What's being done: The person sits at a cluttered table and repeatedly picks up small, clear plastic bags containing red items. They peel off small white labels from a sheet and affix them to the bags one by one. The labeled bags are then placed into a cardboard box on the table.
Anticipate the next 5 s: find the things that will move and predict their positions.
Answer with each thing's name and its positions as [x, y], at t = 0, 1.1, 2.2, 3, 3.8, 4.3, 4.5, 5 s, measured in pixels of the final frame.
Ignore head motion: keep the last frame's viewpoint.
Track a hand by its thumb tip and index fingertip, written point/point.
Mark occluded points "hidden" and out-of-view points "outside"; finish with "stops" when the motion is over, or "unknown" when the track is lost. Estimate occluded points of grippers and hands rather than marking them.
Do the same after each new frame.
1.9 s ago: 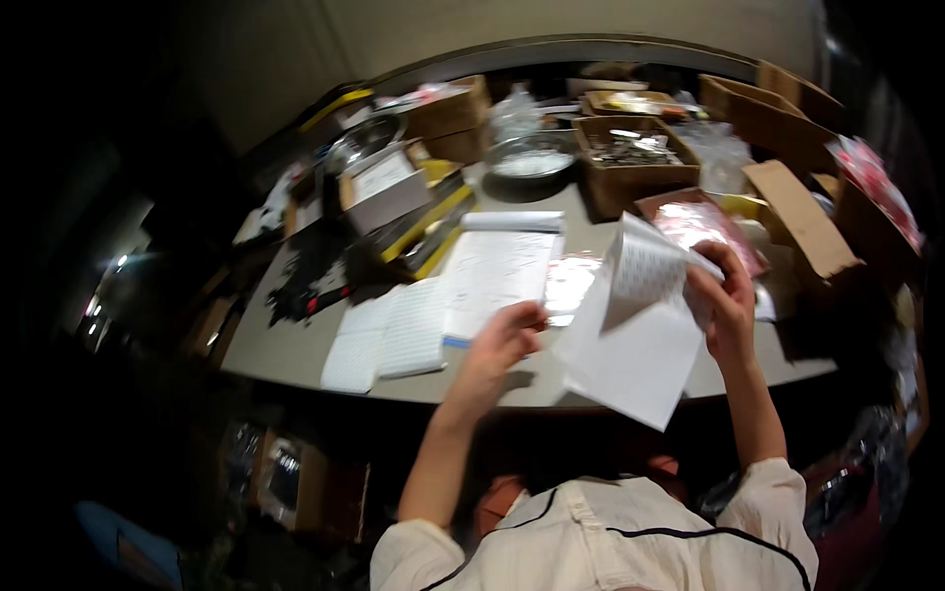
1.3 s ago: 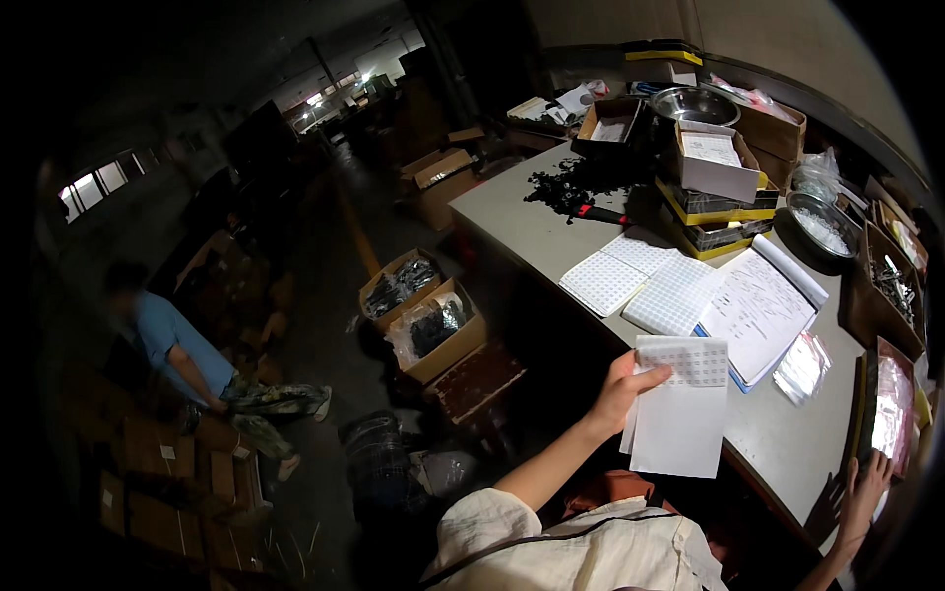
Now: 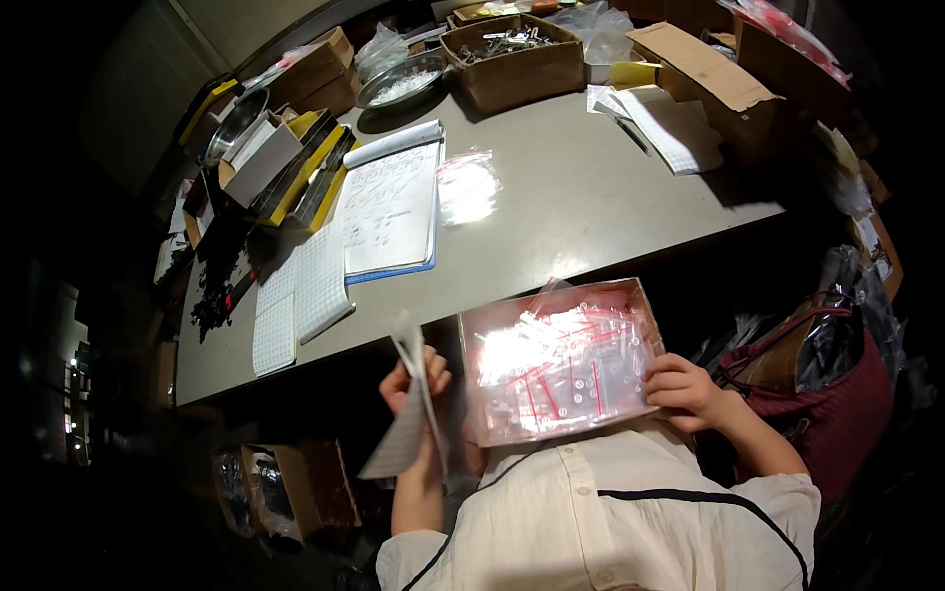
white sheet of number labels: [406, 406] [447, 406] [468, 311] [490, 276] [527, 315] [528, 317] [522, 307] [515, 314]
white sheet of number labels: hidden hidden [463, 249] [460, 228] [418, 252] stops
shallow cardboard box of zip bags: [558, 362] [563, 371] [601, 375] stops
left hand: [396, 360]/[413, 354] [403, 393]/[401, 366] [428, 281]/[424, 267] [434, 252]/[429, 242] [484, 271]/[479, 267] [478, 267]/[483, 269] [479, 269]/[480, 266] [477, 269]/[474, 269]
right hand: [660, 413]/[652, 403] [594, 342]/[586, 318] [476, 241]/[453, 204] [534, 253]/[523, 227] [535, 257]/[528, 240] [539, 250]/[531, 251] [541, 253]/[540, 250] [541, 258]/[526, 242]

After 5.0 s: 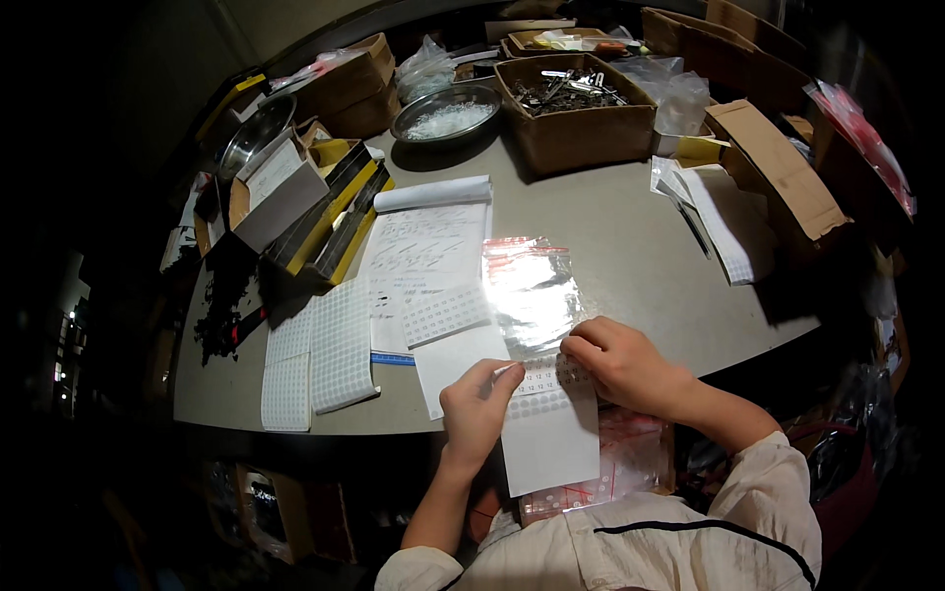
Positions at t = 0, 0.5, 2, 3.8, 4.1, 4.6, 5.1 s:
white sheet of number labels: [551, 424] [531, 414] [533, 412] [533, 413] [534, 411] [541, 414] [544, 424]
small clear zip bag: hidden hidden [546, 293] [599, 219] stops
small clear zip bag: hidden hidden hidden [613, 286] [628, 284] [674, 276] [674, 276]
left hand: [517, 372]/[513, 367] [499, 352]/[501, 353] stops
right hand: [585, 365]/[573, 349] [567, 310]/[563, 301] [578, 280]/[564, 268] [629, 282]/[647, 271] [618, 286]/[609, 270] [575, 316]/[580, 297] [540, 373]/[536, 364]

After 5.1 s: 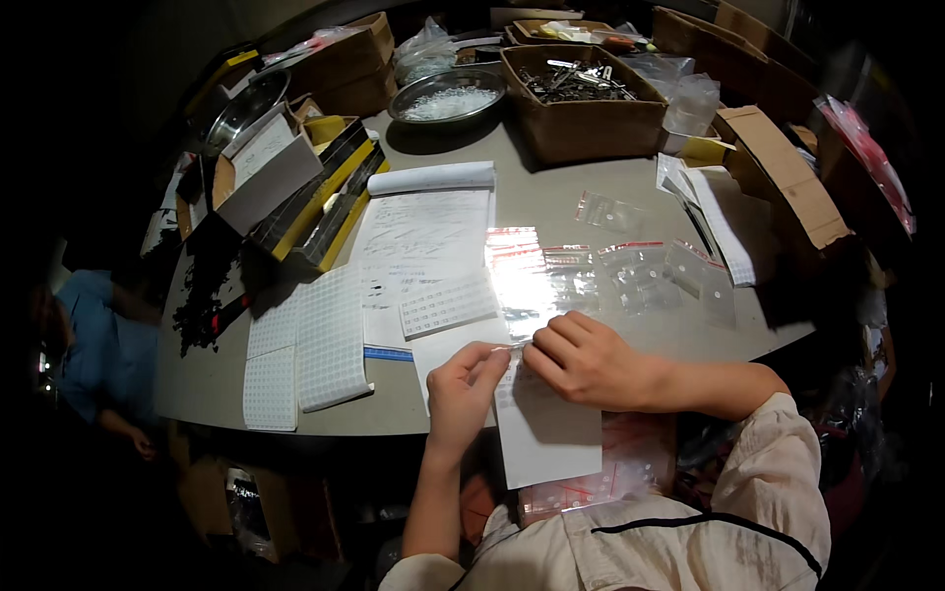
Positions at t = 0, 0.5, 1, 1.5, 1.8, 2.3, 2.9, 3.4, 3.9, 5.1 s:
white sheet of number labels: [549, 424] [546, 410] [546, 412] [546, 416] [543, 424] [541, 413] [541, 413] [544, 416] [542, 423] [537, 409]
left hand: [500, 353]/[505, 355] [498, 352]/[509, 349] [500, 355]/[505, 354] [499, 355]/[501, 356] [500, 358]/[500, 359] [498, 353]/[499, 351] [497, 351]/[501, 349] [504, 354]/[506, 350] [499, 359]/[504, 352] [481, 354]/[490, 347]
right hand: [546, 372]/[543, 362] [580, 278]/[585, 267] [577, 291]/[577, 278] [531, 351]/[532, 332] [545, 385]/[525, 370] [555, 296]/[564, 284] [575, 294]/[572, 280] [594, 281]/[598, 267] [525, 366]/[515, 348] [585, 302]/[594, 244]

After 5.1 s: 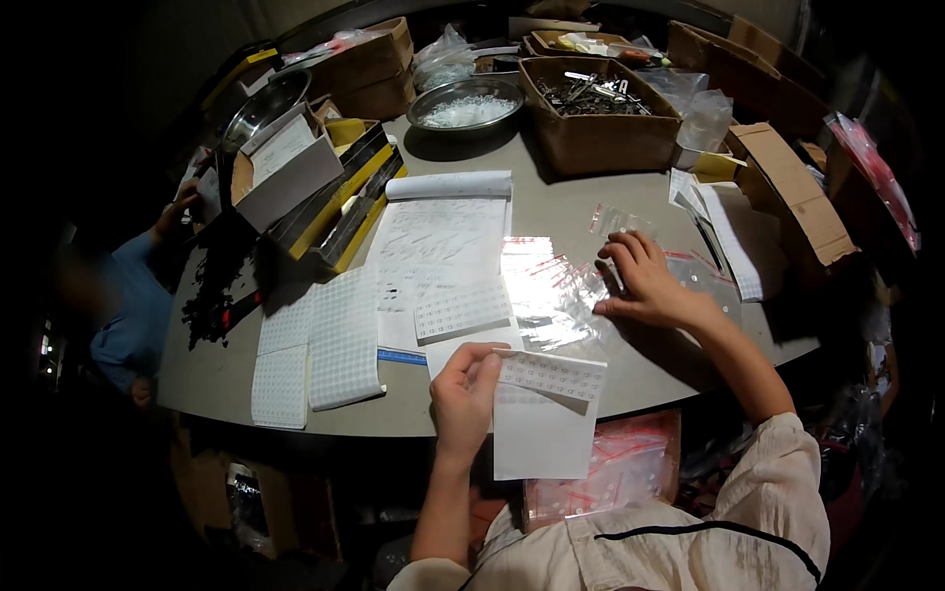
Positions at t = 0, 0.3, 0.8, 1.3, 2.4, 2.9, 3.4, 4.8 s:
white sheet of number labels: [546, 415] [545, 417] [546, 414] [564, 444] [557, 447] [546, 445] [527, 428] [531, 428]
left hand: [493, 360]/[503, 353] [489, 363]/[498, 357] [505, 374]/[499, 351] [518, 399]/[509, 387] [528, 399]/[524, 390] [524, 392]/[524, 392] [498, 373]/[498, 374] [506, 379]/[505, 372]
right hand: [597, 312]/[607, 256] [606, 344]/[619, 270] [571, 388]/[549, 343] [574, 401]/[561, 362] [596, 392]/[587, 375] [596, 421]/[578, 405] [610, 347]/[612, 340] [601, 298]/[596, 284]

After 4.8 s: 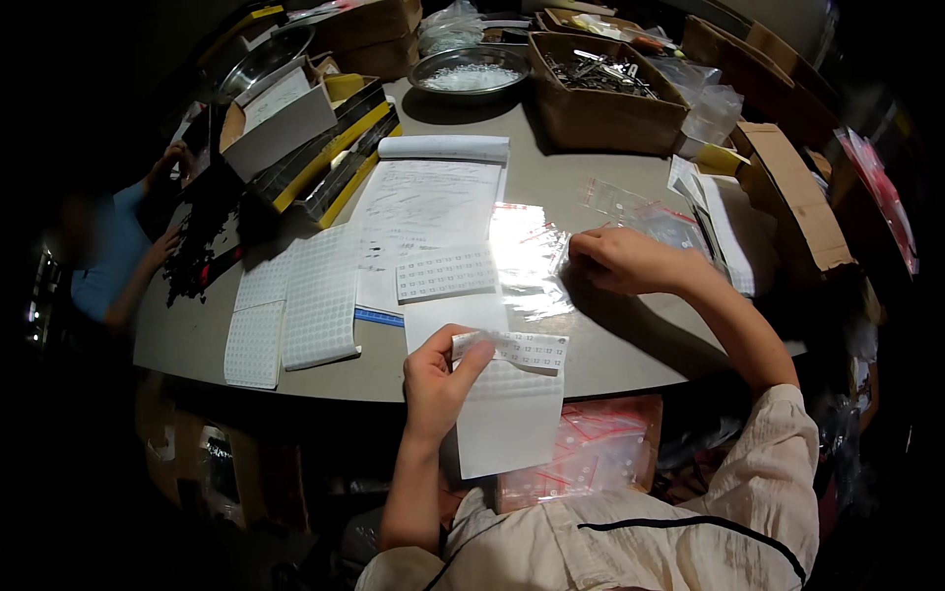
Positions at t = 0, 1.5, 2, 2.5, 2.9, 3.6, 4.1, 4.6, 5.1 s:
white sheet of number labels: [509, 402] [522, 399] [525, 408] [525, 404] [524, 405] [534, 406] [534, 407] [537, 420] [540, 411]
left hand: [487, 348]/[486, 341] [487, 341]/[496, 331] [489, 347]/[492, 334] [487, 345]/[497, 337] [485, 344]/[503, 335] [492, 349]/[495, 349] [495, 353]/[498, 349] [500, 368]/[508, 356] [500, 358]/[508, 347]
right hand: [590, 274]/[587, 260] [598, 254]/[607, 236] [542, 347]/[534, 330] [595, 222]/[594, 224] [587, 261]/[592, 246] [583, 249]/[592, 236] [591, 268]/[590, 254] [548, 296]/[550, 279] [586, 257]/[590, 236]

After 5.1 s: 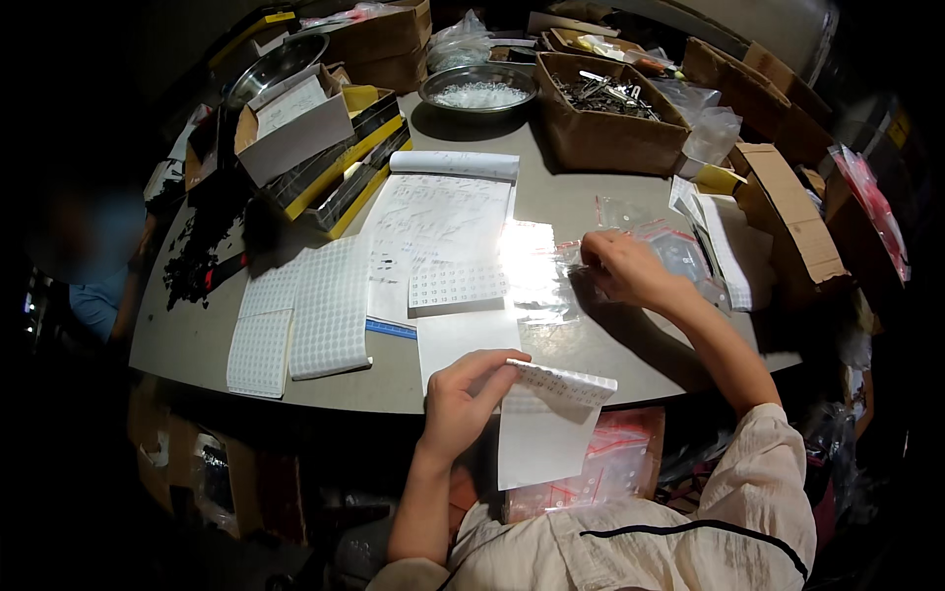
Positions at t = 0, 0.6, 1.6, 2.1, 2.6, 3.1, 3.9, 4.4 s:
right hand: [591, 274]/[594, 253] [568, 373]/[546, 341] [566, 279]/[573, 263] [578, 278]/[576, 264] [554, 338]/[559, 315] [556, 374]/[540, 358] [598, 266]/[609, 251] [589, 250]/[590, 238]

